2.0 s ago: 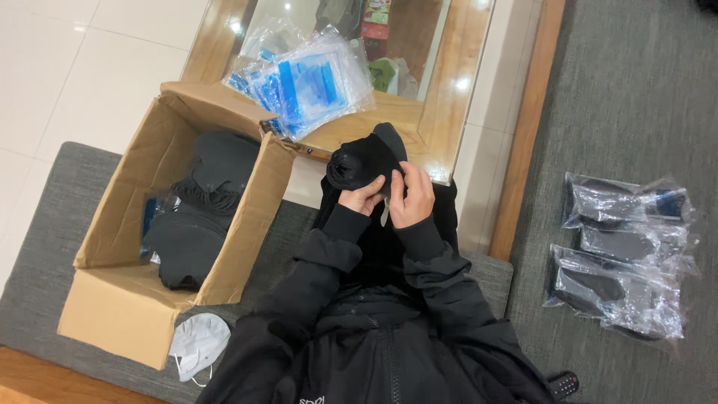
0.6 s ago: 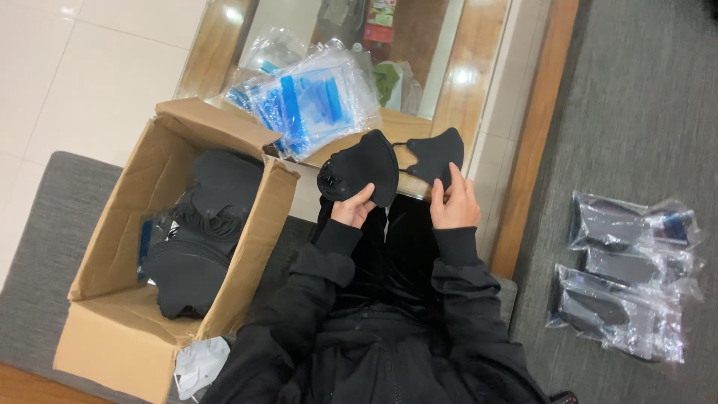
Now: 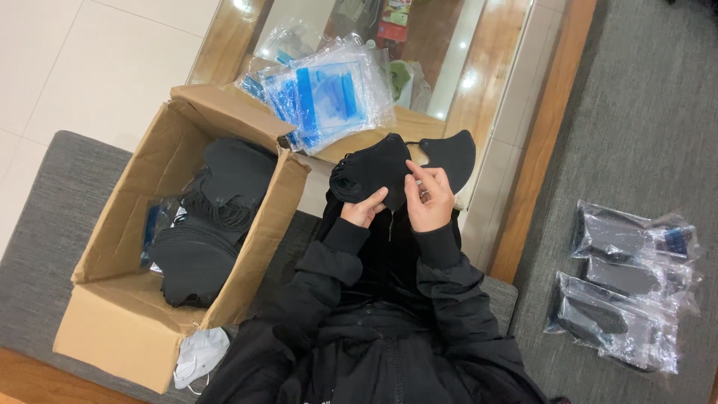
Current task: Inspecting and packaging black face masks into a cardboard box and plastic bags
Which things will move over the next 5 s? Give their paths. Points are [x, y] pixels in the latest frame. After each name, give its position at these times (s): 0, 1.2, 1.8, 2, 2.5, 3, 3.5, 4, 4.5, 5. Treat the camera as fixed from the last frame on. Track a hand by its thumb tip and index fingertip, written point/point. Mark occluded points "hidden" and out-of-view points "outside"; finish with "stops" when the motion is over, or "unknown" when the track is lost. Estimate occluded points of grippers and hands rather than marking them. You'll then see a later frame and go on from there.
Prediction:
black face mask: hidden [397, 164] [403, 163] [434, 158] [449, 159] stops
left hand: [386, 188]/[378, 171] [393, 191]/[380, 171] [386, 191]/[378, 174] [373, 193]/[367, 182] [378, 188]/[371, 171] [377, 187]/[372, 169] [378, 190]/[369, 170] [385, 191]/[373, 166] [385, 195]/[378, 179] [382, 192]/[382, 184]
right hand: [413, 176]/[411, 162] [409, 188]/[408, 184] [423, 184]/[421, 180] [448, 177]/[447, 174] [463, 176]/[473, 168] [449, 179]/[465, 169] [437, 179]/[454, 166] [396, 186]/[424, 154] [396, 188]/[412, 160] [396, 191]/[407, 165]

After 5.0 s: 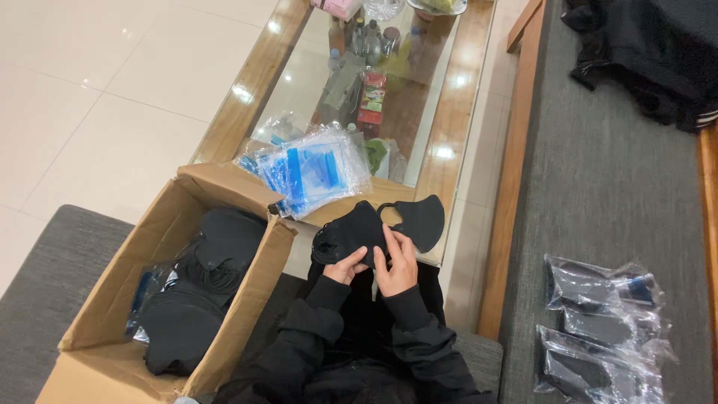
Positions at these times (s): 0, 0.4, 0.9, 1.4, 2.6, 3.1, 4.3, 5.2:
black face mask: hidden hidden [371, 228] [370, 224] [424, 219] [422, 219] [420, 220] [427, 216]
right hand: [376, 248]/[384, 225] [372, 250]/[385, 223] [372, 252]/[372, 240] [380, 249]/[379, 244] [433, 233]/[441, 227] [433, 232]/[447, 223] [433, 232]/[441, 223] [377, 241]/[385, 220]

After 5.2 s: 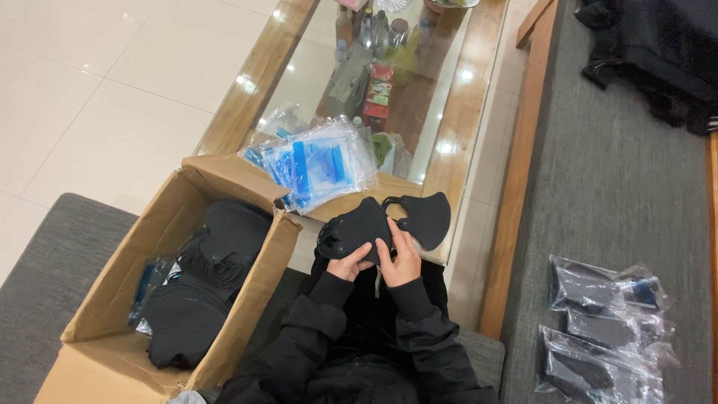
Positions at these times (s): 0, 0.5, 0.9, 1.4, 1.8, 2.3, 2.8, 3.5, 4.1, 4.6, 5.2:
black face mask: hidden hidden hidden hidden hidden [380, 221] [417, 219] [431, 216] stops
left hand: [370, 243]/[364, 232] [371, 247]/[367, 236] [374, 245]/[372, 241] [370, 245]/[370, 236] [373, 249]/[366, 236] [376, 252]/[364, 235] [368, 246]/[372, 242] [377, 246]/[373, 243] [370, 250]/[367, 242] [371, 245]/[371, 244] [374, 243]/[373, 243]
right hand: [381, 240]/[389, 218] [378, 243]/[392, 218] [377, 245]/[389, 220] [390, 238]/[390, 219] [385, 243]/[387, 220] [382, 247]/[380, 240] [432, 235]/[431, 234] [440, 230]/[454, 221] [438, 230]/[447, 222] [438, 231]/[446, 222] [419, 236]/[419, 226]

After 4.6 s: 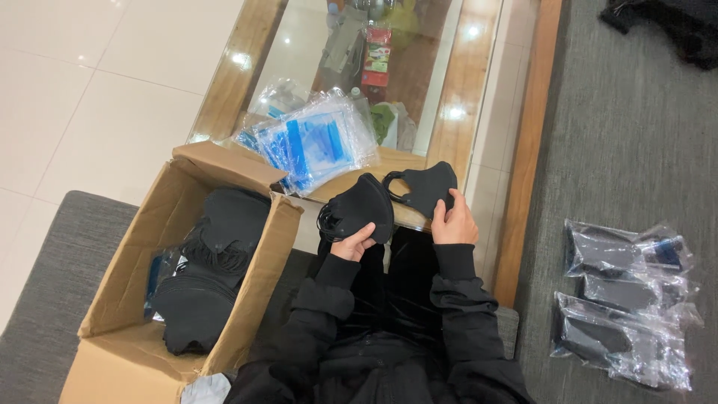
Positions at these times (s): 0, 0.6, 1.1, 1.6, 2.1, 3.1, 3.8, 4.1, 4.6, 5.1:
stack of black face masks: [358, 210] [360, 210] [358, 210] [357, 211] [355, 209] [356, 210] [360, 212] [362, 213] [375, 217] [373, 217]
black face mask: hidden hidden hidden hidden [375, 198] [427, 192] [428, 195] [429, 197] [436, 192] [436, 192]
left hand: [371, 222]/[372, 221] [375, 219]/[373, 220] [375, 219]/[374, 219] [376, 224]/[374, 217] [375, 225]/[368, 212] [369, 222]/[370, 216] [375, 223]/[375, 222] [378, 224]/[372, 221] [399, 232]/[379, 216] [399, 234]/[380, 221]
right hand: [442, 202]/[450, 191] [422, 208]/[421, 199] [399, 214]/[394, 204] [391, 219]/[387, 203] [381, 222]/[380, 217] [441, 206]/[447, 203] [440, 209]/[453, 198] [441, 209]/[451, 198] [414, 224]/[425, 205] [403, 233]/[416, 204]

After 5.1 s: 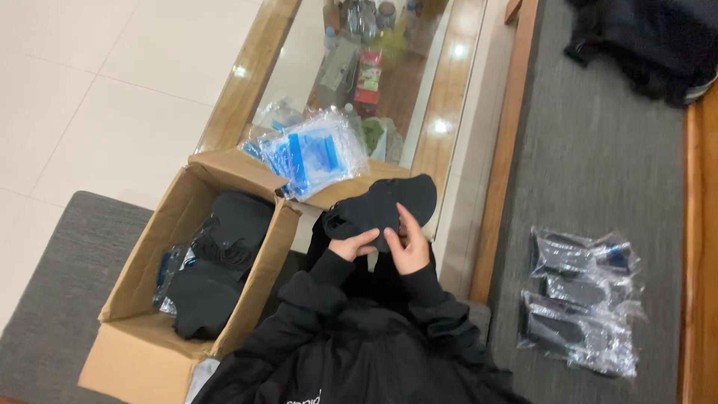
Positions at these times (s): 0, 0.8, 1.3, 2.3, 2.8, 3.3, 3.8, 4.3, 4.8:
stack of black face masks: [361, 215] [358, 209] [355, 211] [337, 211] [339, 210] [347, 211] [354, 212] [354, 209] [346, 208]
black face mask: hidden hidden [383, 194] [410, 196] stops
left hand: [384, 231]/[367, 220] [383, 221]/[364, 212] [385, 227]/[369, 213] [354, 215]/[342, 215] [357, 221]/[344, 217] [370, 224]/[349, 213] [377, 226]/[358, 218] [377, 222]/[360, 214] [370, 214]/[353, 209]
right hand: [388, 231]/[400, 205] [394, 228]/[398, 207] [393, 222]/[392, 216] [421, 209]/[428, 205] [422, 206]/[434, 198] [420, 206]/[429, 196] [384, 213]/[397, 193] [383, 218]/[390, 196] [377, 222]/[378, 204]

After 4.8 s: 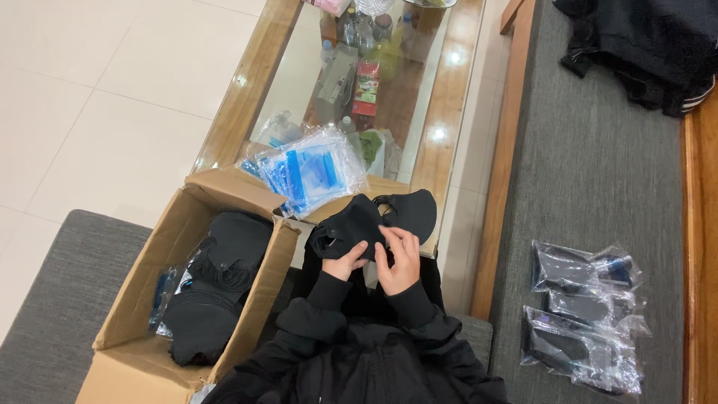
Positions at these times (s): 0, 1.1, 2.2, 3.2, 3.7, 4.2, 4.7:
black face mask: hidden [376, 225] [413, 211] stops
left hand: [372, 236]/[355, 230] [379, 249]/[362, 235] [360, 245]/[346, 247] [364, 241]/[348, 239] [367, 243]/[348, 239] [370, 247]/[348, 240] [379, 246]/[356, 237]
right hand: [379, 245]/[380, 226] [391, 241]/[388, 235] [425, 223]/[430, 217] [426, 222]/[440, 210] [424, 222]/[432, 211] [429, 220]/[432, 212] [384, 236]/[392, 218]

